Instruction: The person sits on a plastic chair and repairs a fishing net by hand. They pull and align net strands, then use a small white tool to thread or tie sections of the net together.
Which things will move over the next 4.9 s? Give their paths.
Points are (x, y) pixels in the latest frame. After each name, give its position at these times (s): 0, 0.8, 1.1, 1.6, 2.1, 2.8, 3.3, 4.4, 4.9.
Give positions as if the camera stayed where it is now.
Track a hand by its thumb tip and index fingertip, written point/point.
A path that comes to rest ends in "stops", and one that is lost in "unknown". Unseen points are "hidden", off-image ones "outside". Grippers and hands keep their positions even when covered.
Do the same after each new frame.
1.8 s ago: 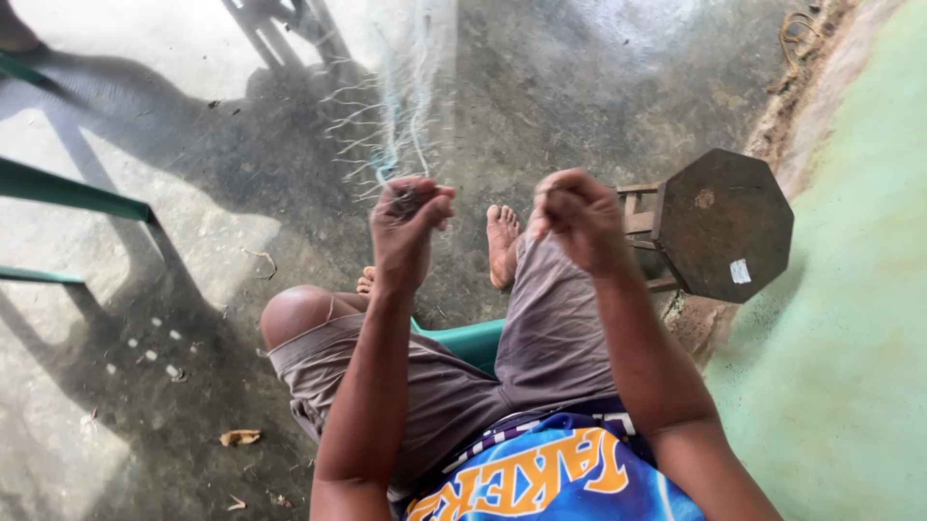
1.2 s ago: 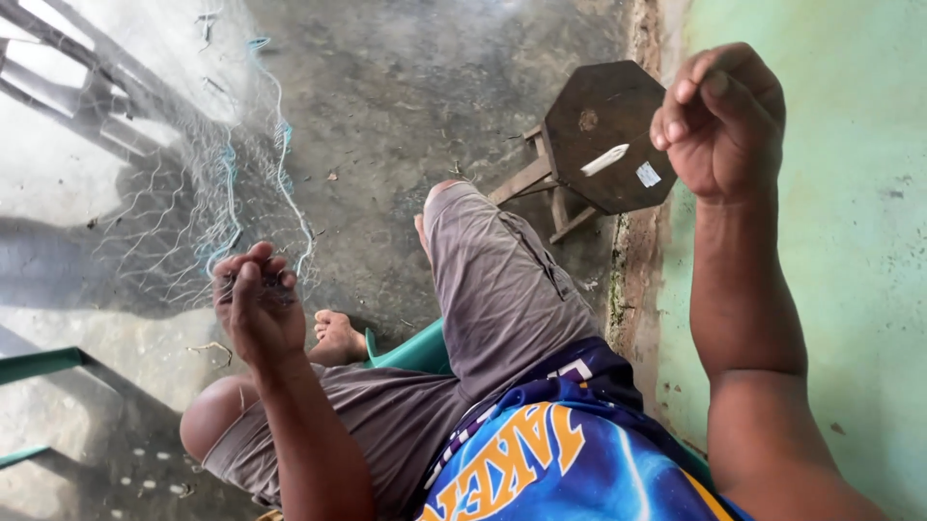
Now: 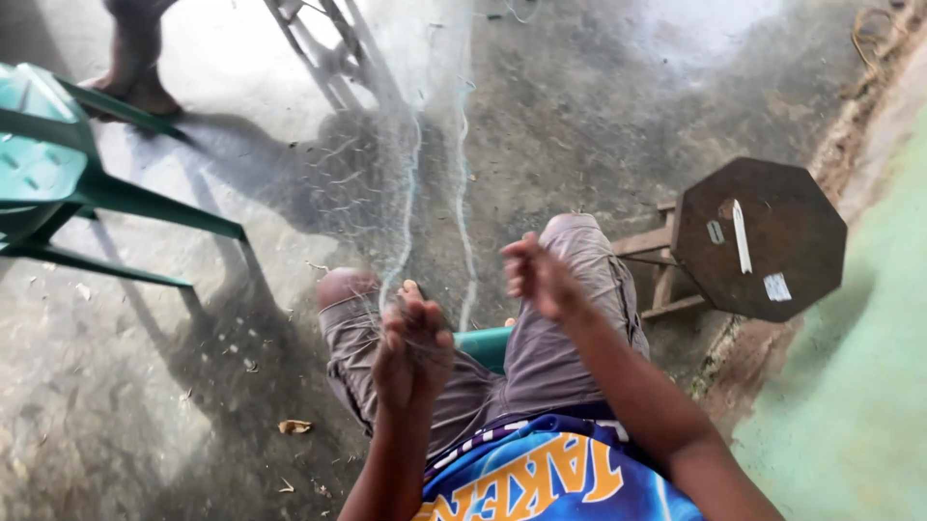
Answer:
fishing net with light blue edge rope: (406, 188) (467, 225) (492, 239) (490, 257) (500, 236) (551, 175) (600, 181) (594, 152) (574, 162)
left hand: (395, 335)/(393, 323) (256, 387)/(258, 376) (298, 370)/(300, 361) (277, 383)/(279, 377) (288, 376)/(290, 369) (383, 301)/(394, 299) (532, 212)/(559, 192) (527, 196)/(522, 177) (510, 193)/(501, 199)
right hand: (528, 234)/(507, 251) (758, 272)/(736, 267) (787, 301)/(764, 294) (789, 313)/(759, 302) (786, 318)/(761, 316) (771, 368)/(759, 379) (711, 371)/(691, 363) (690, 269)/(687, 266) (714, 265)/(711, 264)

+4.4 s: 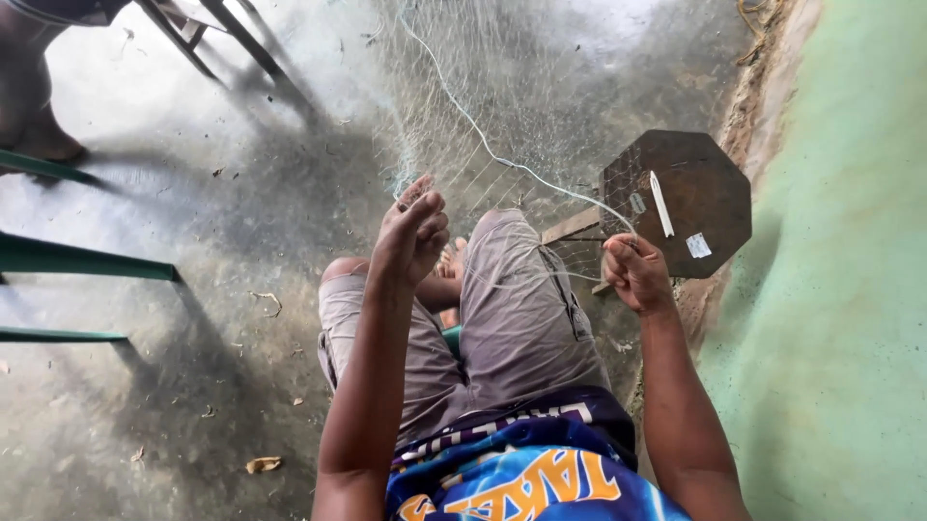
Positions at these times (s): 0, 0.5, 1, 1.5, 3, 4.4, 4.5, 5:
fishing net with light blue edge rope: (500, 145) (482, 157) (474, 152) (473, 157) (455, 235) (420, 267) (421, 261) (428, 256)
left hand: (437, 197)/(432, 179) (421, 196)/(414, 204) (389, 186)/(410, 178) (359, 193)/(362, 206) (330, 359)/(346, 346) (343, 397)/(350, 400) (342, 391)/(346, 398) (345, 379)/(349, 380)
right hand: (611, 244)/(608, 242) (631, 236)/(628, 236) (640, 233)/(634, 235) (649, 227)/(642, 227) (631, 251)/(599, 256) (571, 305)/(565, 310) (570, 299)/(565, 303) (571, 293)/(563, 293)

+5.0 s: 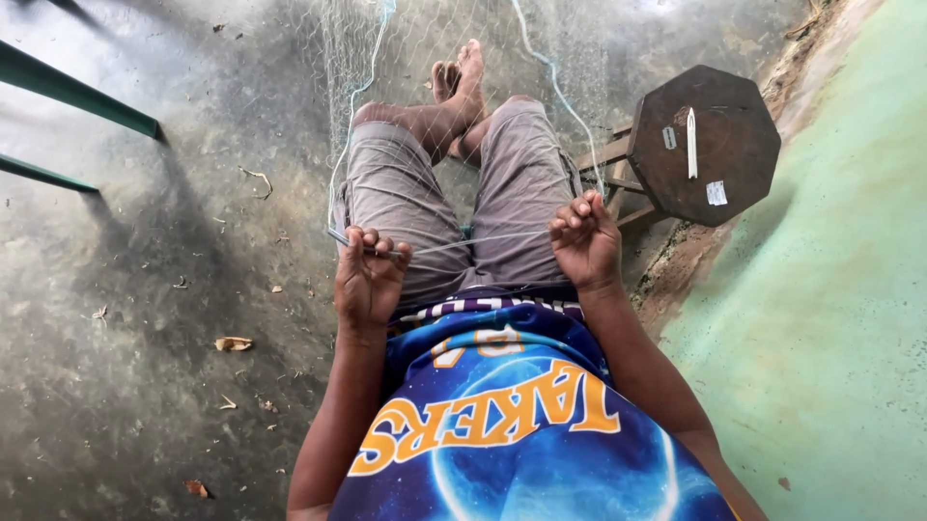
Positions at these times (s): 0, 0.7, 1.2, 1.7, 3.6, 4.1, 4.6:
fishing net with light blue edge rope: (463, 123) (464, 129) (474, 106) (459, 76) outside outside outside
left hand: (353, 235)/(358, 237) (361, 257)/(366, 255) (350, 262)/(353, 260) (280, 268)/(285, 267) unknown
right hand: (597, 197)/(590, 195) (603, 202)/(597, 191) (646, 199)/(647, 197) (669, 147)/(670, 172) outside outside outside

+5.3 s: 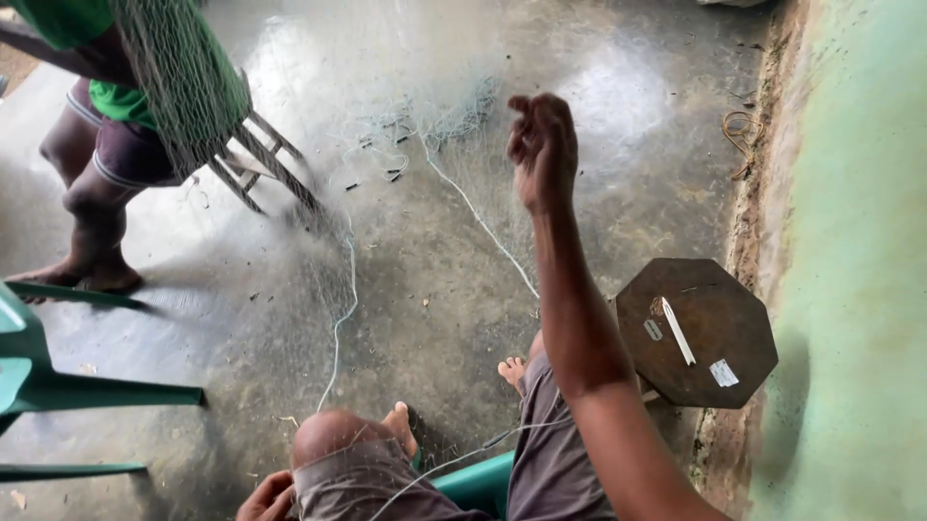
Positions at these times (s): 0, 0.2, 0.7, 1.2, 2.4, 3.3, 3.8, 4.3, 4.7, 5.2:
fishing net with light blue edge rope: (420, 246) (428, 230) (442, 237) (443, 228) (430, 238) (428, 262) (419, 351) (408, 412) (439, 394) (442, 398)
left hand: (302, 482)/(302, 479) (241, 410)/(210, 393) (487, 127)/(498, 100) (498, 128)/(484, 113) (456, 90)/(450, 110) (503, 425)/(508, 420) (429, 485)/(437, 471) outside outside outside
right hand: (537, 103)/(535, 104) (523, 117)/(510, 119) (509, 119)/(501, 117) (506, 122)/(499, 125) (522, 126)/(508, 130) (548, 118)/(547, 106) (592, 257)/(590, 256) (635, 422)/(577, 402) (736, 350)/(718, 338) (732, 412)/(715, 407)

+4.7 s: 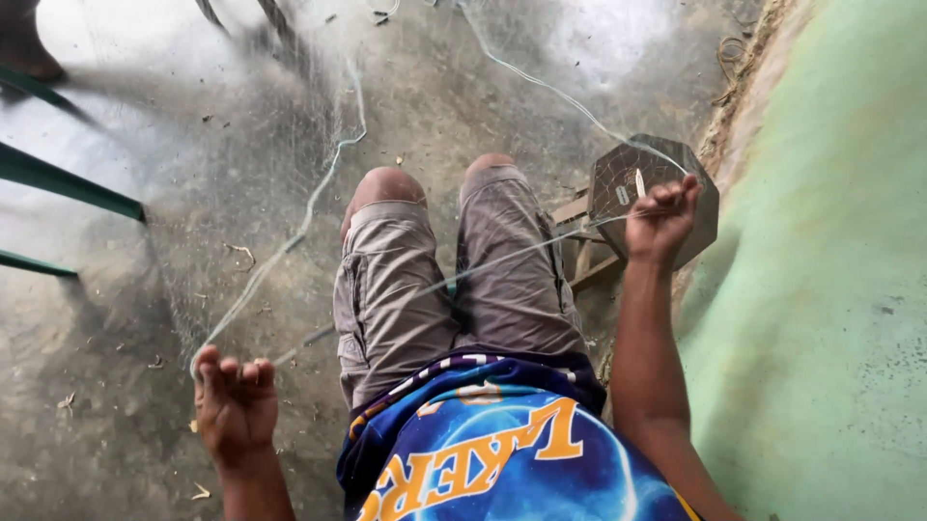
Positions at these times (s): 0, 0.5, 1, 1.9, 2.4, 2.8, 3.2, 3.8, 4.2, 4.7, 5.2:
fishing net with light blue edge rope: (435, 174) (431, 193) (421, 195) (419, 185) (428, 180) (423, 182) (436, 173) (420, 173) (415, 199) (415, 197) (432, 211)
left hand: (203, 372)/(206, 351) (226, 323)/(234, 309) (202, 317)/(210, 305) (227, 319)/(234, 308) (213, 313)/(217, 305) (220, 313)/(227, 308) (325, 329)/(310, 320) (267, 310)/(272, 316) (320, 317)/(314, 298) (328, 314)/(324, 311) (358, 321)/(356, 314)
right hand: (703, 187)/(692, 174) (682, 244)/(669, 240) (664, 247)/(650, 242) (676, 241)/(659, 238) (655, 246)/(640, 244) (648, 247)/(632, 245) (662, 240)/(648, 243) (662, 242)/(640, 238) (598, 268)/(595, 262) (618, 252)/(612, 255) (589, 267)/(572, 254)

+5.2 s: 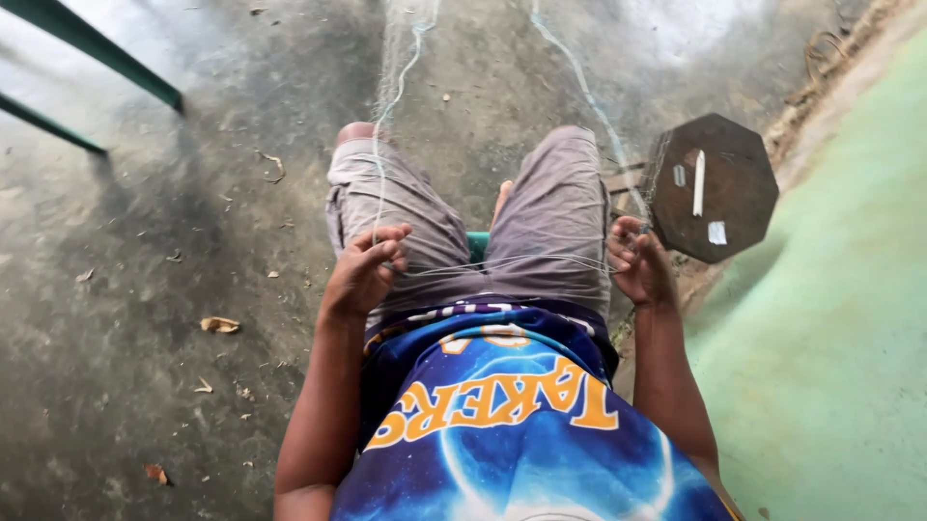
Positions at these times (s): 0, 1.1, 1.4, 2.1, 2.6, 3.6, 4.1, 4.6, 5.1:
fishing net with light blue edge rope: (492, 145) (501, 154) (506, 142) (516, 144) (505, 135) (479, 118) (466, 122) (473, 118) (477, 129)
left hand: (397, 244)/(395, 237) (423, 254)/(416, 248) (400, 212)/(402, 217) (422, 221)/(423, 223) (398, 238)/(397, 235) (222, 200)/(220, 204) (224, 202)/(220, 206) (241, 198)/(242, 197) (343, 233)/(332, 228)
right hand: (641, 237)/(624, 221) (597, 252)/(596, 252) (643, 227)/(632, 233) (617, 226)/(606, 224) (611, 216)/(619, 202) (683, 219)/(683, 216) (675, 224)/(673, 223) (686, 217)/(680, 215) (631, 224)/(641, 216)

